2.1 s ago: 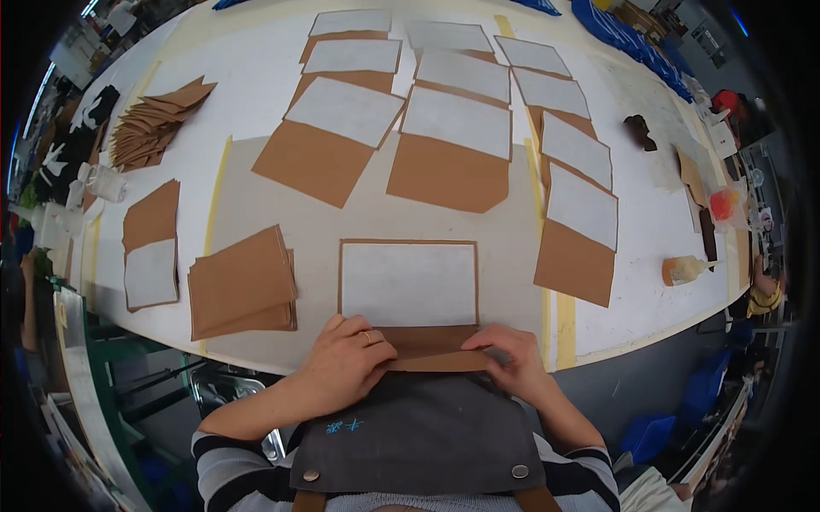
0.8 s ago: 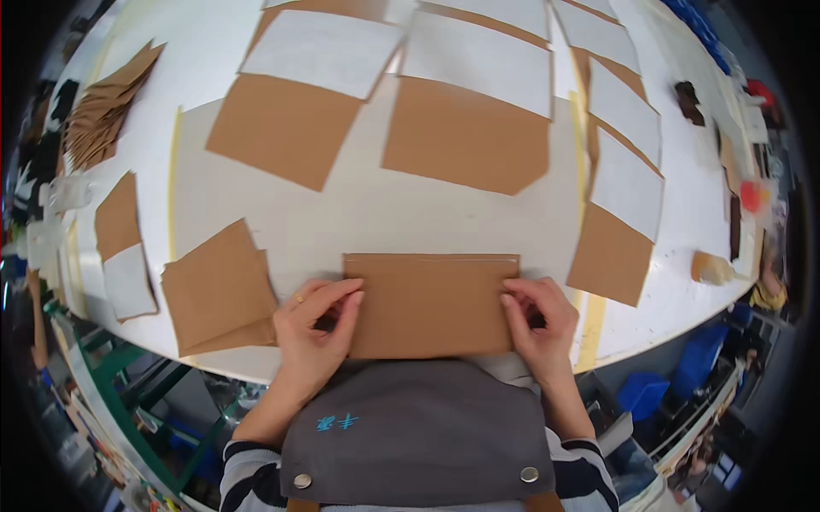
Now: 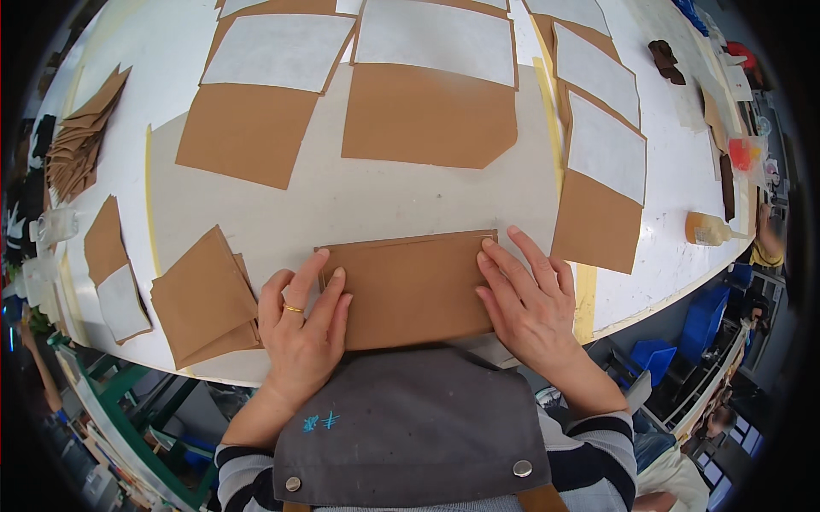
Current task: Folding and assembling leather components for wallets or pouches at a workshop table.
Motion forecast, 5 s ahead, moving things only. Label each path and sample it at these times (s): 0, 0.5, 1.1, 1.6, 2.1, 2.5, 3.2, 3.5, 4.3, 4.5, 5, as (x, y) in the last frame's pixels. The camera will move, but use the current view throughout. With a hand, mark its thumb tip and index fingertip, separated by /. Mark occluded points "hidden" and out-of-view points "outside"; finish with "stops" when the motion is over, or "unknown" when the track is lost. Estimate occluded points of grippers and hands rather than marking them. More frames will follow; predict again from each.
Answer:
brown leather piece with white lining: (407, 291) (408, 285) (409, 283) (409, 281) (405, 275) (405, 283) (412, 286) (247, 302) (209, 320) stops
brown leather piece with white lining: (261, 90) (261, 90) (261, 90) (261, 90) (261, 90) (261, 90) (261, 90) (261, 90) (419, 307) (417, 291) (420, 277)
left hand: (335, 298)/(339, 272) (340, 307)/(331, 258) (321, 339)/(323, 265) (357, 345)/(332, 271) unknown
right hand: (488, 290)/(489, 260) (486, 303)/(488, 254) (497, 322)/(484, 249) (456, 363)/(496, 279) (451, 366)/(487, 275) (423, 344)/(425, 246) (432, 234)/(418, 163) (340, 188)/(321, 150) (503, 344)/(497, 334) (506, 301)/(503, 291) (496, 252)/(501, 243)

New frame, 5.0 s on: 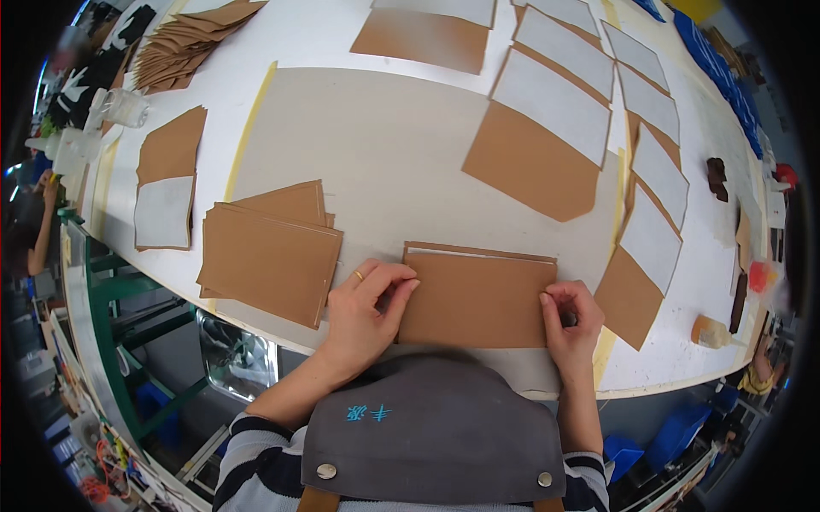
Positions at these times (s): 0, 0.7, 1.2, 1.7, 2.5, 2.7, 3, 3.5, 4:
left hand: (410, 281)/(407, 271) (405, 280)/(406, 266) (402, 282)/(404, 268) (412, 310)/(419, 258) (440, 311)/(473, 257) (513, 315)/(549, 273) (523, 288)/(547, 248) (405, 346)/(413, 326) (406, 347)/(414, 326)
right hand: (545, 295)/(551, 288) (540, 293)/(542, 282) (539, 298)/(542, 280) (536, 317)/(549, 273) (512, 357)/(548, 292) (490, 360)/(537, 301) (491, 362)/(539, 296) (434, 370)/(421, 308) (426, 307)/(413, 244)

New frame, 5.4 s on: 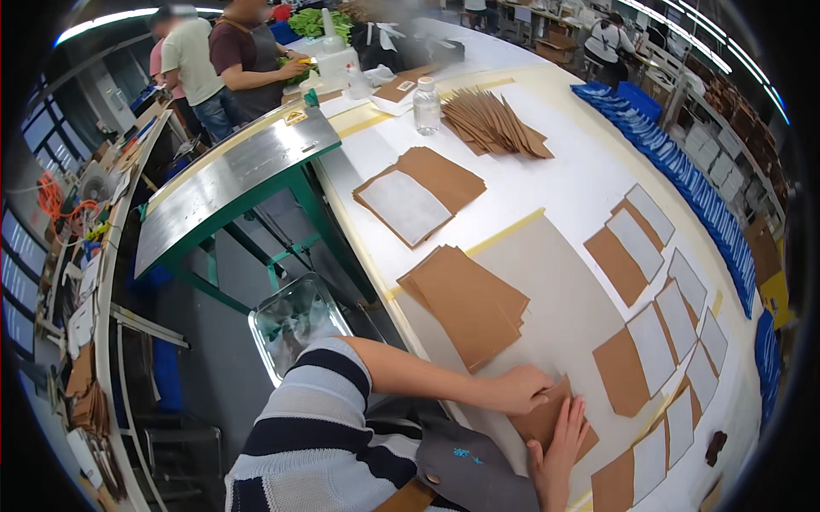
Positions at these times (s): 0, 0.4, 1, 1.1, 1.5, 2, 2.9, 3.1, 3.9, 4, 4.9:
brown leather piece with white lining: (553, 422) (483, 312) (478, 295) (495, 287) (493, 262) stops
brown leather piece with white lining: (623, 255) (623, 255) (623, 255) (632, 263) (592, 295) (541, 400) (556, 417) (558, 413) stops
stack of folded brown leather pieces: (464, 306) (464, 306) (475, 297) (491, 288) (489, 263) stops
left hand: (549, 402)/(551, 386) (470, 280)/(471, 264) (487, 364)/(516, 324) (502, 344)/(527, 306) (539, 362)/(562, 291) (515, 443)/(533, 434) (515, 397)/(535, 366) (514, 386)/(531, 366) (507, 387)/(521, 381) (508, 387)/(522, 381) (500, 385)/(518, 379)
right hand: (529, 439)/(573, 402) (563, 427)/(597, 395) (618, 303)/(627, 291) (629, 300)/(633, 296) (607, 342)/(609, 338) (539, 468)/(552, 456) (561, 454)/(588, 439) (560, 450)/(593, 436) (563, 456)/(572, 449) (565, 455)/(573, 448) (564, 452)/(574, 442)

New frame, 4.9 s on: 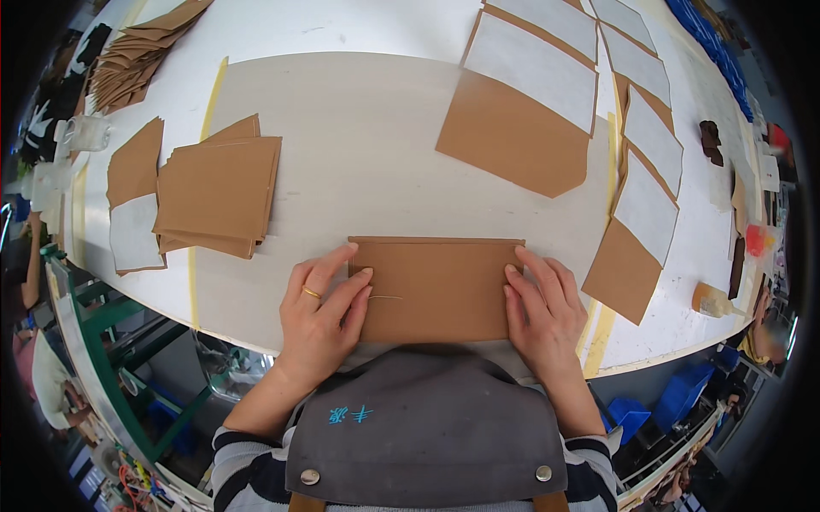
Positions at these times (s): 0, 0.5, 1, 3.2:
left hand: (357, 290)/(364, 272) (400, 301)/(414, 245) (390, 297)/(404, 245) (386, 341)/(393, 306)
right hand: (515, 285)/(516, 269) (499, 285)/(483, 243) (492, 292)/(497, 245) (504, 336)/(509, 290)

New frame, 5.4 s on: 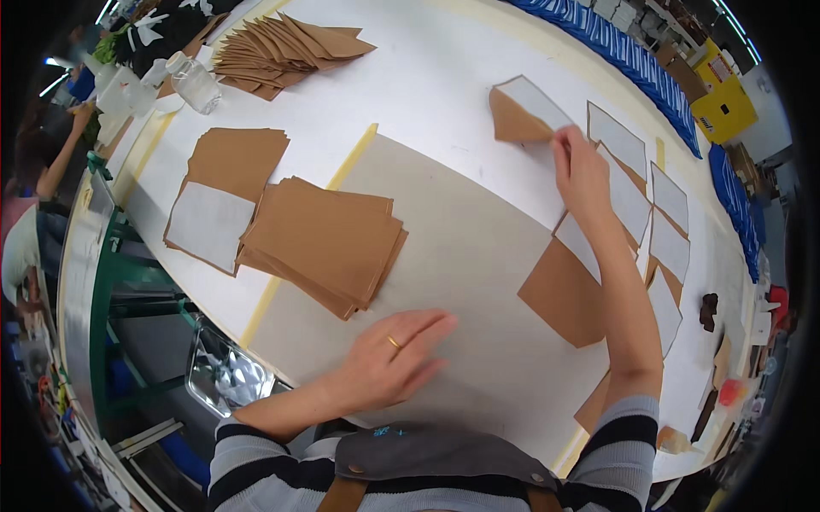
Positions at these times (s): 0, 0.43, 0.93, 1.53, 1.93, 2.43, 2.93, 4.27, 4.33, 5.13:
brown leather piece with white lining: (528, 113) (486, 362) (495, 386) (497, 390) (493, 409) (505, 401) stops
left hand: (430, 355)/(439, 315) (459, 409)/(489, 387) (391, 256)/(380, 214) (449, 399)/(458, 334) (429, 437)/(437, 427) (459, 372)/(462, 357) (456, 372)/(466, 365) (450, 369)/(463, 359) (450, 369)/(464, 359) (451, 385)/(475, 366)
right hand: (561, 147)/(564, 145) (507, 431)/(506, 417) (512, 442)/(513, 436) (517, 445)/(517, 437) (513, 459)/(518, 450) (545, 416)/(570, 400) (547, 410)/(556, 408) (542, 410)/(552, 399) (541, 410)/(552, 398) (546, 418)/(553, 394)

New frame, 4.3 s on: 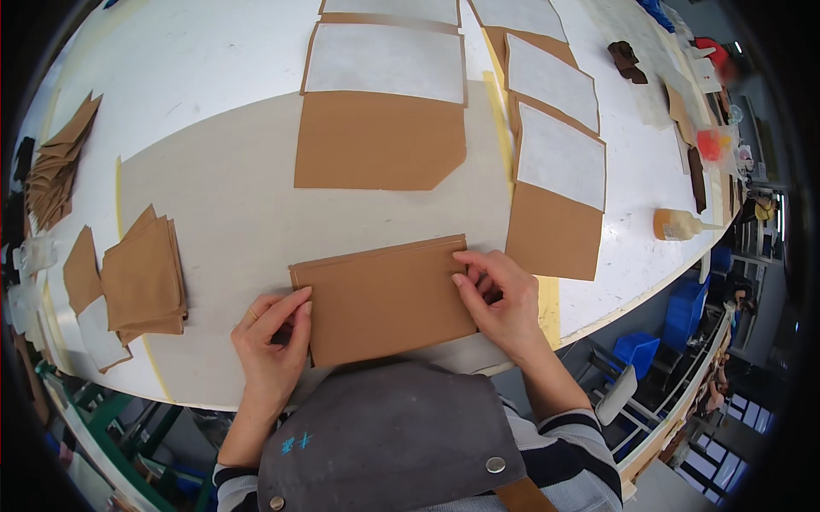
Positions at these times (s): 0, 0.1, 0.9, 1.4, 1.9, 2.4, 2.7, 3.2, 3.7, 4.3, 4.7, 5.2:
brown leather piece with white lining: (387, 300) (387, 300) (385, 300) (391, 298) (384, 296) (387, 296) (383, 296) (385, 293) (387, 292) (361, 293) (379, 306) (201, 297)
left hand: (304, 306)/(306, 287) (305, 306)/(307, 288) (319, 321)/(317, 288) (363, 309)/(360, 256) (337, 315)/(326, 262) (311, 352)/(303, 270) (307, 352)/(300, 267) (332, 368)/(327, 340) (339, 370)/(329, 346) (418, 305)/(437, 261) (372, 299)/(369, 238) (171, 317)/(163, 302)
right hand: (460, 278)/(459, 261) (459, 279)/(459, 259) (471, 285)/(452, 255) (452, 276)/(418, 242) (455, 283)/(442, 243) (475, 317)/(447, 241) (485, 316)/(449, 243) (376, 358)/(340, 331) (345, 282)/(319, 241) (429, 357)/(437, 305) (454, 345)/(462, 303) (404, 175)/(403, 161)

